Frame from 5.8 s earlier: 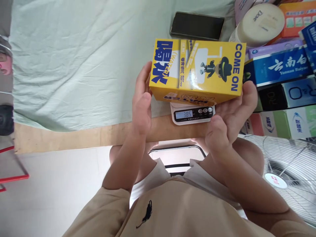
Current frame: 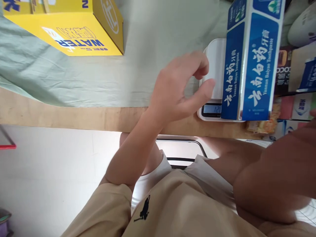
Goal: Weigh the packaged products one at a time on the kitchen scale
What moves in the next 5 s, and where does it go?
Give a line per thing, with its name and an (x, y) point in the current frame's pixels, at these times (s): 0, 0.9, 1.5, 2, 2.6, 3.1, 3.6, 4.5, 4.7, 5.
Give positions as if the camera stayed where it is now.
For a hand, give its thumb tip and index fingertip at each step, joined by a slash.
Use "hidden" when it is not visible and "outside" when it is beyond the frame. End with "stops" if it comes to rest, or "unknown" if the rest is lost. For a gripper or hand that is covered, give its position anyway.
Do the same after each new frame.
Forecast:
blue Yunnan Baiyao toothpaste box: (252, 56) (252, 56) (250, 52) (195, 37) (120, 97) (129, 88) (109, 67) (96, 62) (91, 56) (91, 56)
left hand: (214, 82)/(207, 85) (227, 73)/(210, 82) (214, 86)/(226, 91) (95, 40)/(89, 21) (51, 75)/(69, 101) (74, 85)/(81, 79) (33, 55)/(55, 62) outside/(22, 52) unknown

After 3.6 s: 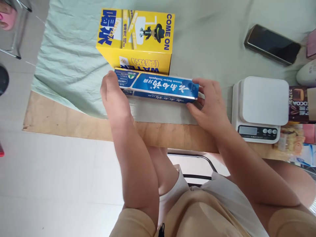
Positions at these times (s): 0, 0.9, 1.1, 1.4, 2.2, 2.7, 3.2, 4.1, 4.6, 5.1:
blue Yunnan Baiyao toothpaste box: (157, 86) (148, 82) (145, 77) stops
blue Yunnan Baiyao toothpaste box: outside outside outside outside outside outside outside (283, 93) outside outside
left hand: (111, 75)/(122, 81) (84, 68)/(104, 72) unknown
right hand: (190, 105)/(190, 82) (180, 112)/(179, 86) (200, 115)/(200, 92) (311, 163)/outside outside outside outside (274, 123)/(292, 112) outside outside

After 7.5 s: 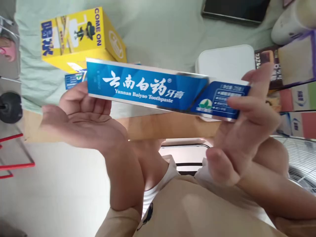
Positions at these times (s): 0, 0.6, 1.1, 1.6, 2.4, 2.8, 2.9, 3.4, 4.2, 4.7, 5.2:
blue Yunnan Baiyao toothpaste box: (167, 90) (106, 106) (113, 103) (112, 101) (111, 100) (108, 100) (110, 99) stops
left hand: (18, 101)/(93, 92) (59, 110)/(67, 112) (81, 98)/(61, 90) (76, 96)/(66, 90) unknown

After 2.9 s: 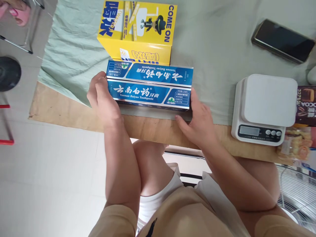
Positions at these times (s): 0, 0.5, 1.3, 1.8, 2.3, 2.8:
right hand: (178, 116)/(186, 87) (178, 114)/(185, 85) (182, 109)/(188, 85) (185, 111)/(188, 87) stops

